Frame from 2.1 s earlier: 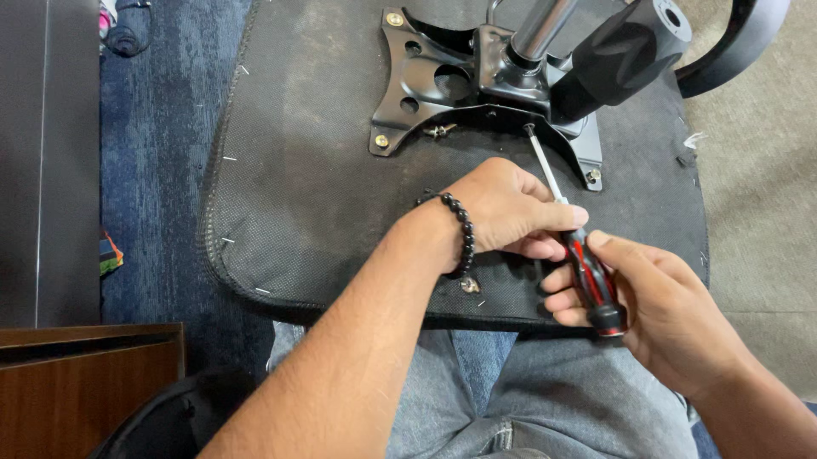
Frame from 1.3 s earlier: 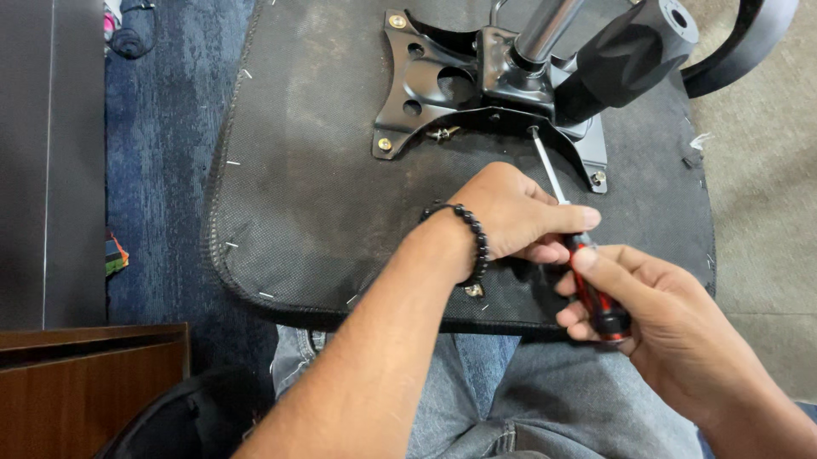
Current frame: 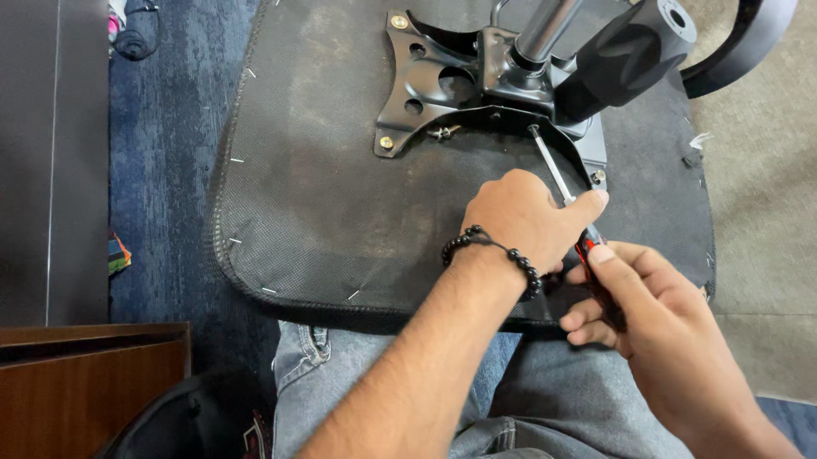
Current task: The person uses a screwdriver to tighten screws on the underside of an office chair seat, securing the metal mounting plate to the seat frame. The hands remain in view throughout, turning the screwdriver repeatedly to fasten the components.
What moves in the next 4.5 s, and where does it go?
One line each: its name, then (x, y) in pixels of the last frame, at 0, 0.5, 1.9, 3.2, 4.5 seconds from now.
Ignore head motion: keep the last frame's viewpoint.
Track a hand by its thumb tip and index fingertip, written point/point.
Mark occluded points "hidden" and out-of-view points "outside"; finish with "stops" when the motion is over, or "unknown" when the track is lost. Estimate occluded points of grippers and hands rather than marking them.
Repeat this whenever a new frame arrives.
red and black screwdriver: (590, 240) (582, 248) (572, 250) stops
left hand: (596, 198)/(553, 246) (610, 202)/(551, 240) (592, 203)/(536, 231) (600, 212)/(535, 244) (601, 213)/(534, 235)
right hand: (612, 259)/(585, 269) (610, 244)/(565, 280) (582, 264)/(569, 284) (588, 248)/(544, 276) (567, 258)/(553, 287)

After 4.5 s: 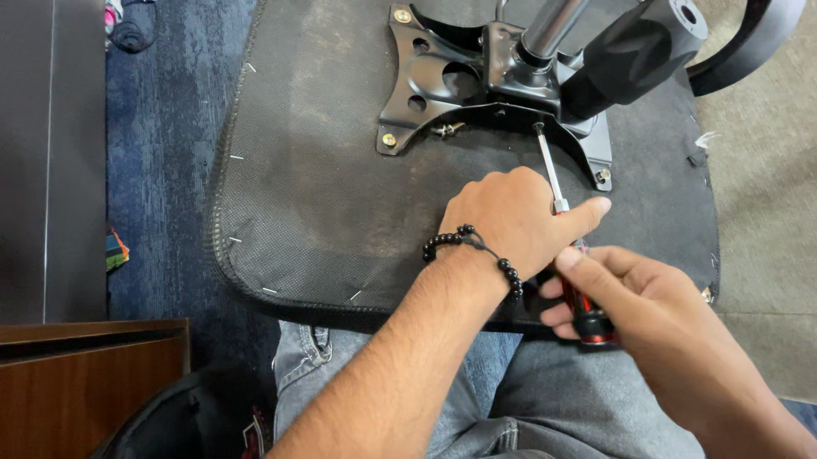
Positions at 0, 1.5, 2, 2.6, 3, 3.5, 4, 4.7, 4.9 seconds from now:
red and black screwdriver: (574, 245) (589, 238) (592, 239) (583, 243) (586, 244) (581, 243) (578, 243) (579, 240) (573, 245)
left hand: (608, 210)/(539, 231) (610, 178)/(540, 231) (616, 194)/(546, 240) (617, 203)/(543, 244) (619, 210)/(538, 250) (617, 208)/(555, 249) (613, 202)/(549, 249) (611, 202)/(544, 239) (609, 207)/(540, 227)
right hand: (571, 255)/(557, 284) (620, 235)/(585, 263) (621, 239)/(587, 260) (612, 247)/(576, 272) (609, 249)/(571, 271) (601, 248)/(562, 271) (603, 252)/(568, 292) (607, 237)/(564, 276) (588, 251)/(565, 282)

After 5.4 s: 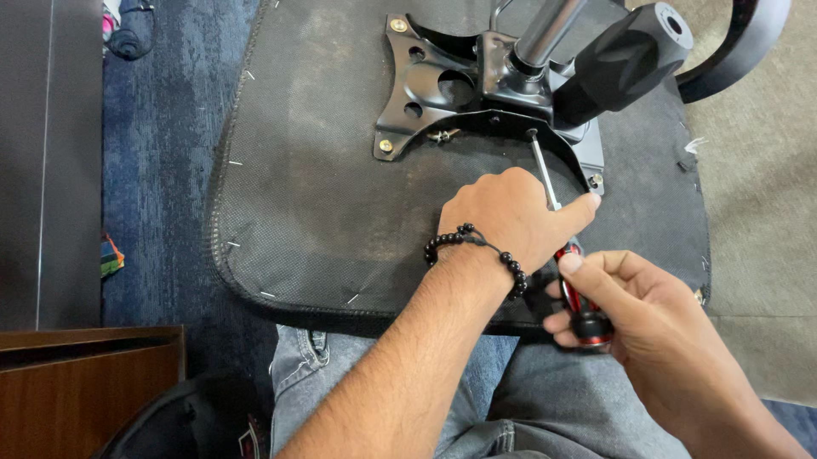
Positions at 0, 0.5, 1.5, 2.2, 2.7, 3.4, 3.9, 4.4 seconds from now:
red and black screwdriver: (567, 250) (566, 253) (596, 245) (592, 246) (593, 241) (602, 239) (594, 244) (584, 241)
left hand: (600, 202)/(530, 221) (600, 204)/(534, 224) (598, 206)/(593, 269) (602, 201)/(596, 258) (609, 204)/(597, 251) (596, 208)/(604, 248) (601, 213)/(597, 247) (595, 209)/(601, 243)
right hand: (582, 262)/(565, 282) (572, 276)/(558, 294) (628, 231)/(603, 281) (605, 237)/(587, 263) (631, 248)/(596, 271) (629, 248)/(598, 264) (611, 237)/(584, 264) (605, 244)/(568, 260)

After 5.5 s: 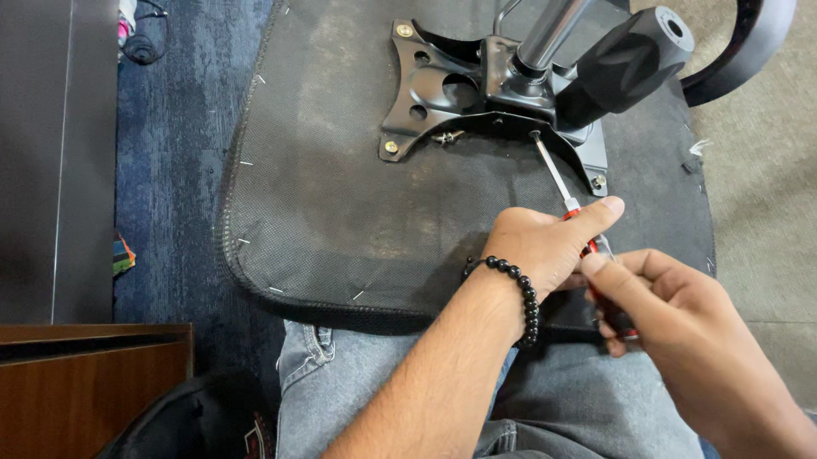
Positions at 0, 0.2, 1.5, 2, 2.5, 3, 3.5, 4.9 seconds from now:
red and black screwdriver: (591, 245) (589, 246) (587, 249) (584, 250) (591, 248) (592, 245) (590, 247) (572, 247)
left hand: (615, 203)/(597, 252) (612, 204)/(602, 254) (601, 216)/(593, 256) (609, 215)/(594, 255) (603, 217)/(598, 256) (598, 215)/(593, 257) (601, 219)/(594, 254) (602, 195)/(605, 239)
right hand: (608, 262)/(590, 293) (618, 246)/(569, 285) (604, 254)/(586, 289) (596, 266)/(593, 287) (605, 253)/(583, 286) (615, 258)/(591, 285) (608, 262)/(595, 288) (600, 252)/(559, 292)

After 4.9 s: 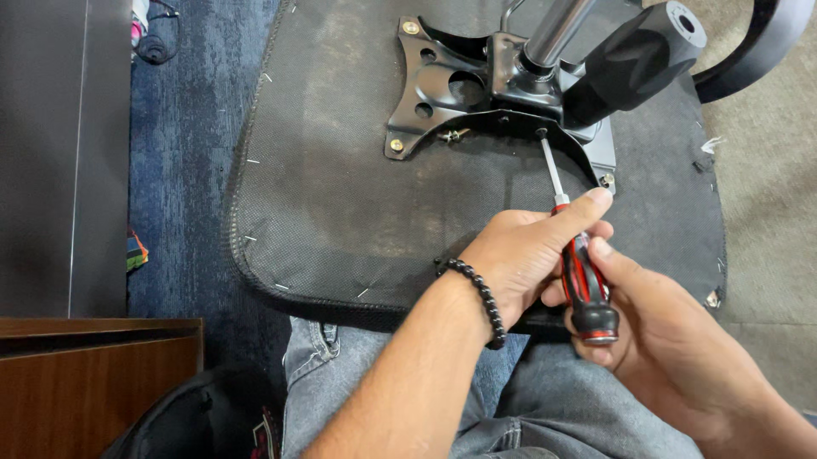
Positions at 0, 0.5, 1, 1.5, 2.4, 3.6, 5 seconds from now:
red and black screwdriver: (574, 244) (592, 241) (585, 239) (600, 242) (590, 243) (581, 242) (582, 243)
left hand: (604, 191)/(608, 235) (597, 197)/(602, 247) (578, 204)/(592, 239) (607, 204)/(600, 259) (602, 201)/(600, 254) (598, 185)/(607, 250) (596, 197)/(604, 239)
right hand: (602, 248)/(560, 288) (624, 248)/(572, 276) (617, 235)/(569, 269) (628, 237)/(580, 276) (616, 246)/(580, 279) (618, 248)/(574, 286) (598, 240)/(570, 278)

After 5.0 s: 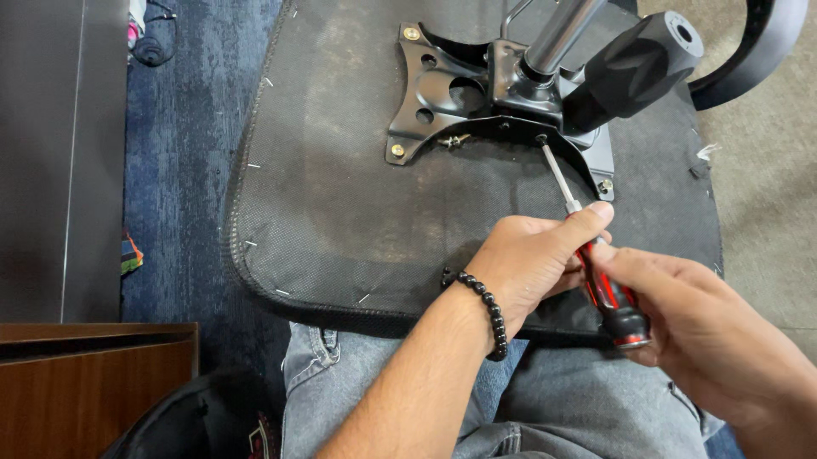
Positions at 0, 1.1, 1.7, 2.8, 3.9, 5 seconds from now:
red and black screwdriver: (588, 250) (587, 247) (608, 243) (570, 257) (577, 249) (581, 251)
left hand: (604, 205)/(611, 246) (607, 200)/(592, 259) (603, 203)/(600, 261) (584, 201)/(536, 227) (597, 206)/(544, 257) (610, 215)/(539, 266)
right hand: (605, 248)/(575, 285) (608, 243)/(580, 278) (635, 241)/(598, 279) (571, 276)/(561, 291) (604, 251)/(574, 277) (614, 246)/(557, 280)

